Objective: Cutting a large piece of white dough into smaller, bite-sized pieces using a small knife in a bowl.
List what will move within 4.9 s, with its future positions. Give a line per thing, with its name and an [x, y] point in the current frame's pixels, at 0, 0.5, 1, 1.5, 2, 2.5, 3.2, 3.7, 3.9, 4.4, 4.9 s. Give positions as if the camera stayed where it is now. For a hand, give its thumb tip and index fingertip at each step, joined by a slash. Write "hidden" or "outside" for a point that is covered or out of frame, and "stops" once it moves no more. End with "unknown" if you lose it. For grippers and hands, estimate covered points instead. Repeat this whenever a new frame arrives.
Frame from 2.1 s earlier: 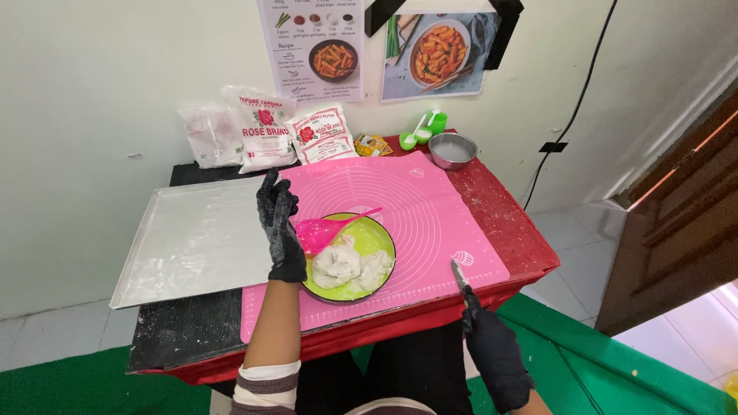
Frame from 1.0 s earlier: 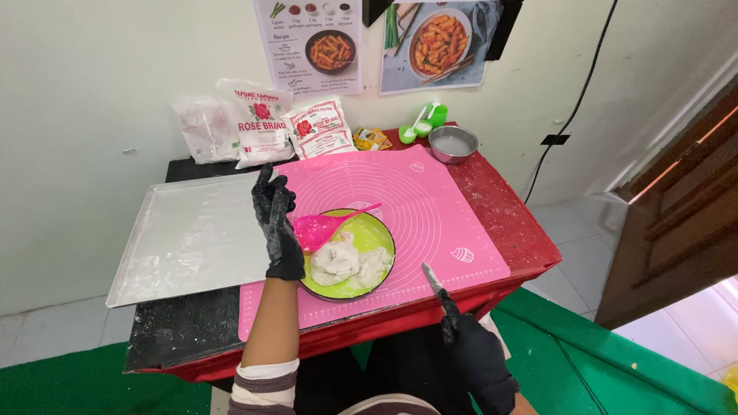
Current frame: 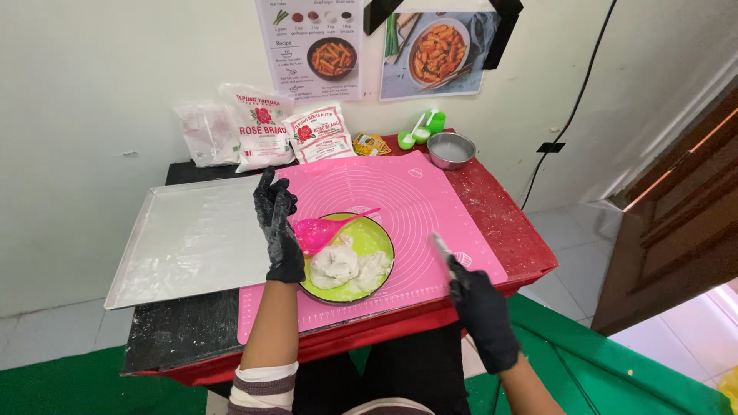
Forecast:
small knife with green handle: [450, 258] [425, 248] [468, 238] [469, 224] [334, 203] [322, 194] [337, 199] [341, 204] [342, 206] [329, 216] [289, 220]
left hand: [284, 192]/[272, 172] [281, 191]/[265, 173] [281, 191]/[264, 171] [287, 190]/[277, 176] [328, 208]/[331, 201] [316, 196]/[324, 208] [326, 207]/[329, 227] [335, 210]/[332, 217] [337, 216]/[331, 215] [322, 223]/[322, 221] [286, 202]/[306, 203]
right hand: [454, 285]/[453, 258] [424, 261]/[436, 265] [465, 250]/[474, 253] [468, 248]/[470, 233] [333, 226]/[341, 199] [326, 197]/[341, 164] [320, 207]/[336, 177] [336, 192]/[349, 182] [347, 186]/[355, 179] [350, 185]/[356, 179] [331, 219]/[343, 196]

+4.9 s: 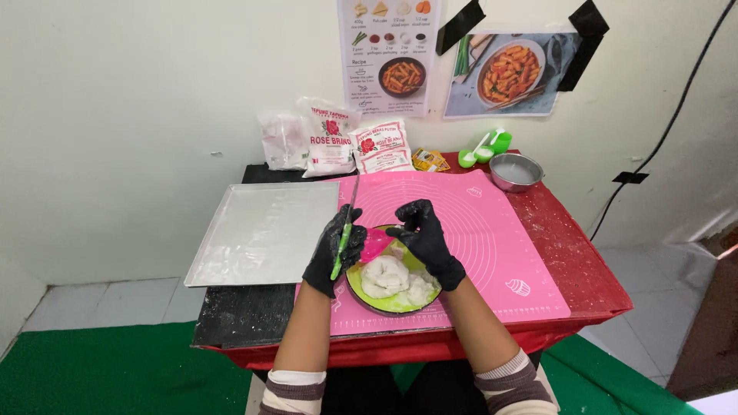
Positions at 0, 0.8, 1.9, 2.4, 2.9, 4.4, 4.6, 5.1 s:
small knife with green handle: [347, 226] [359, 233] [371, 244] [373, 246] [371, 248] [371, 246] [373, 248] [386, 246]
left hand: [347, 208]/[364, 212] [329, 202]/[385, 208] [360, 224]/[388, 232] [380, 239]/[388, 229] [379, 237]/[399, 243] [365, 235]/[396, 253] [358, 217]/[398, 238] [395, 251]/[398, 237]
right hand: [387, 229]/[401, 208] [390, 219]/[396, 204] [379, 235]/[369, 222] [379, 235]/[396, 187] [395, 210]/[413, 175] [406, 204]/[405, 197] [386, 228]/[397, 213] [412, 214]/[414, 210]

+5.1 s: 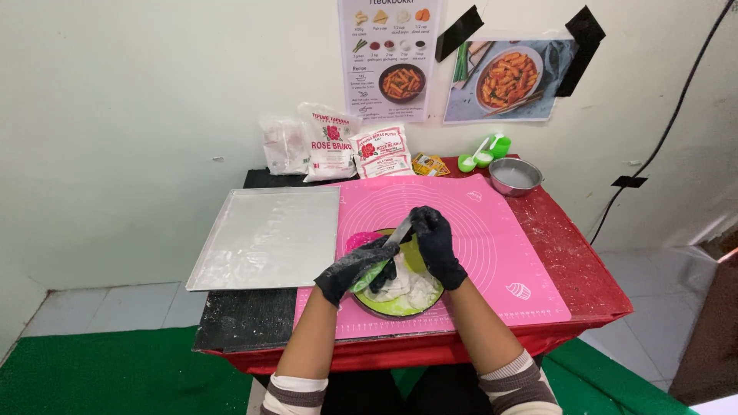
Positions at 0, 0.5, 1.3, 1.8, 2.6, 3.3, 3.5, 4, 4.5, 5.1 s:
small knife with green handle: [386, 250] [398, 237] [345, 201] [370, 210] [375, 212] [374, 209] [375, 209] [368, 210] [362, 213] [357, 222]
pink plastic rice spoon: [364, 241] [364, 241] [387, 229] [398, 214] [402, 212] [396, 218] [401, 215] [396, 218] [394, 221] [391, 228]
left hand: [395, 255]/[399, 241] [397, 249]/[395, 241] [349, 209]/[348, 206] [373, 224]/[366, 216] [379, 226]/[371, 217] [377, 222]/[373, 216] [380, 216]/[370, 206] [364, 216]/[368, 200] [363, 216]/[363, 209] [359, 217]/[366, 201]
right hand: [412, 218]/[414, 215] [436, 206]/[432, 206] [399, 234]/[406, 224] [413, 220]/[402, 207] [412, 221]/[406, 205] [409, 226]/[399, 208] [415, 226]/[405, 205] [406, 227]/[397, 207] [403, 229]/[396, 211] [397, 232]/[390, 217]

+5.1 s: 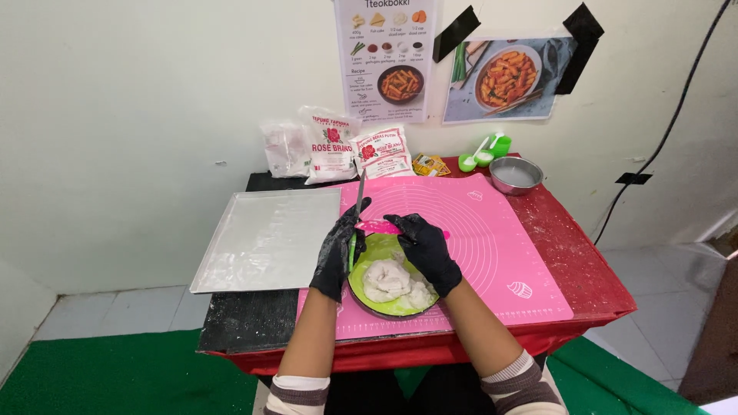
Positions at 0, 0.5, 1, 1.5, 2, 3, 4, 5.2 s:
small knife with green handle: [356, 224] [362, 214] [368, 212] [372, 216] [375, 217] [368, 218] [368, 200] [369, 205]
pink plastic rice spoon: [386, 228] [392, 222] [391, 221] [403, 209] [405, 210] [394, 224] [387, 251] [384, 257]
left hand: [358, 218]/[366, 203] [372, 222]/[363, 207] [379, 221]/[370, 214] [376, 228]/[371, 219] [378, 227]/[373, 220] [360, 217]/[369, 224] [365, 207]/[380, 198] [355, 203]/[379, 197]
right hand: [397, 233]/[390, 217] [403, 231]/[397, 214] [401, 232]/[394, 210] [411, 224]/[410, 201] [409, 223]/[410, 198] [401, 235]/[393, 212] [402, 261]/[399, 237] [404, 270]/[395, 246]

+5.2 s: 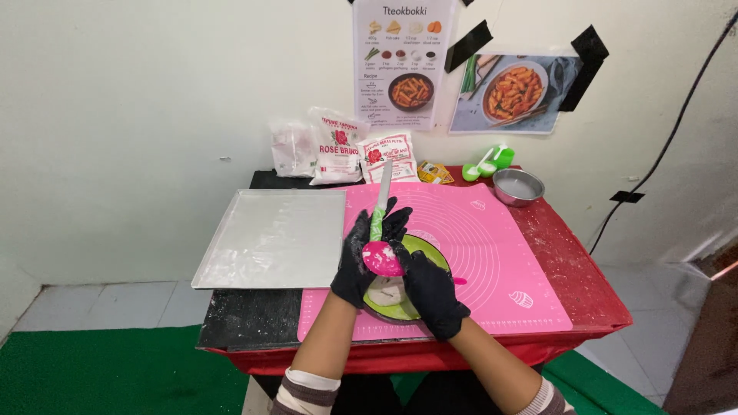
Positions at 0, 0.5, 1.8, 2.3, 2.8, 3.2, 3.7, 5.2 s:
small knife with green handle: [379, 209] [380, 212] [367, 246] [364, 255] [365, 259] [362, 255] [369, 261] [369, 253]
pink plastic rice spoon: [389, 261] [394, 234] [430, 225] [424, 236] [412, 247] [392, 261] [420, 229] [399, 252]
left hand: [365, 206]/[389, 201] [381, 202]/[394, 205] [370, 242]/[364, 243] [361, 245]/[356, 235] [367, 248]/[362, 235] [365, 254]/[360, 238] [370, 252]/[367, 247] [368, 251]/[367, 233]
right hand: [408, 275]/[400, 250] [415, 255]/[411, 233] [421, 224]/[429, 210] [424, 244]/[427, 224] [419, 264]/[420, 230] [398, 277]/[400, 242] [419, 232]/[421, 220] [407, 267]/[408, 232]

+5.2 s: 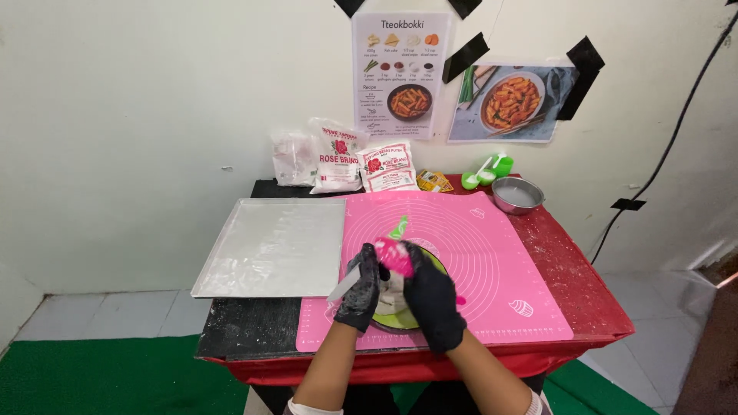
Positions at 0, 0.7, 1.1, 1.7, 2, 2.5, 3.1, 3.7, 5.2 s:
small knife with green handle: [370, 261] [370, 262] [366, 259] [366, 255] [365, 257] [371, 257] [375, 259] [419, 269] [387, 241]
pink plastic rice spoon: [399, 259] [398, 261] [404, 253] [426, 226] [431, 224] [434, 221] [444, 223] [472, 203] [410, 249]
left hand: [369, 259]/[368, 240] [375, 258]/[367, 240] [377, 258]/[364, 246] [360, 246]/[375, 253] [360, 242]/[366, 271] [381, 252]/[380, 228] [375, 257]/[382, 231] [367, 242]/[378, 230] [382, 237]/[388, 265]
right hand: [407, 275]/[408, 239] [407, 276]/[410, 244] [412, 267]/[412, 237] [416, 232]/[416, 223] [409, 229]/[412, 232] [414, 229]/[415, 236] [425, 232]/[424, 240] [463, 217]/[450, 213] [410, 254]/[410, 233]

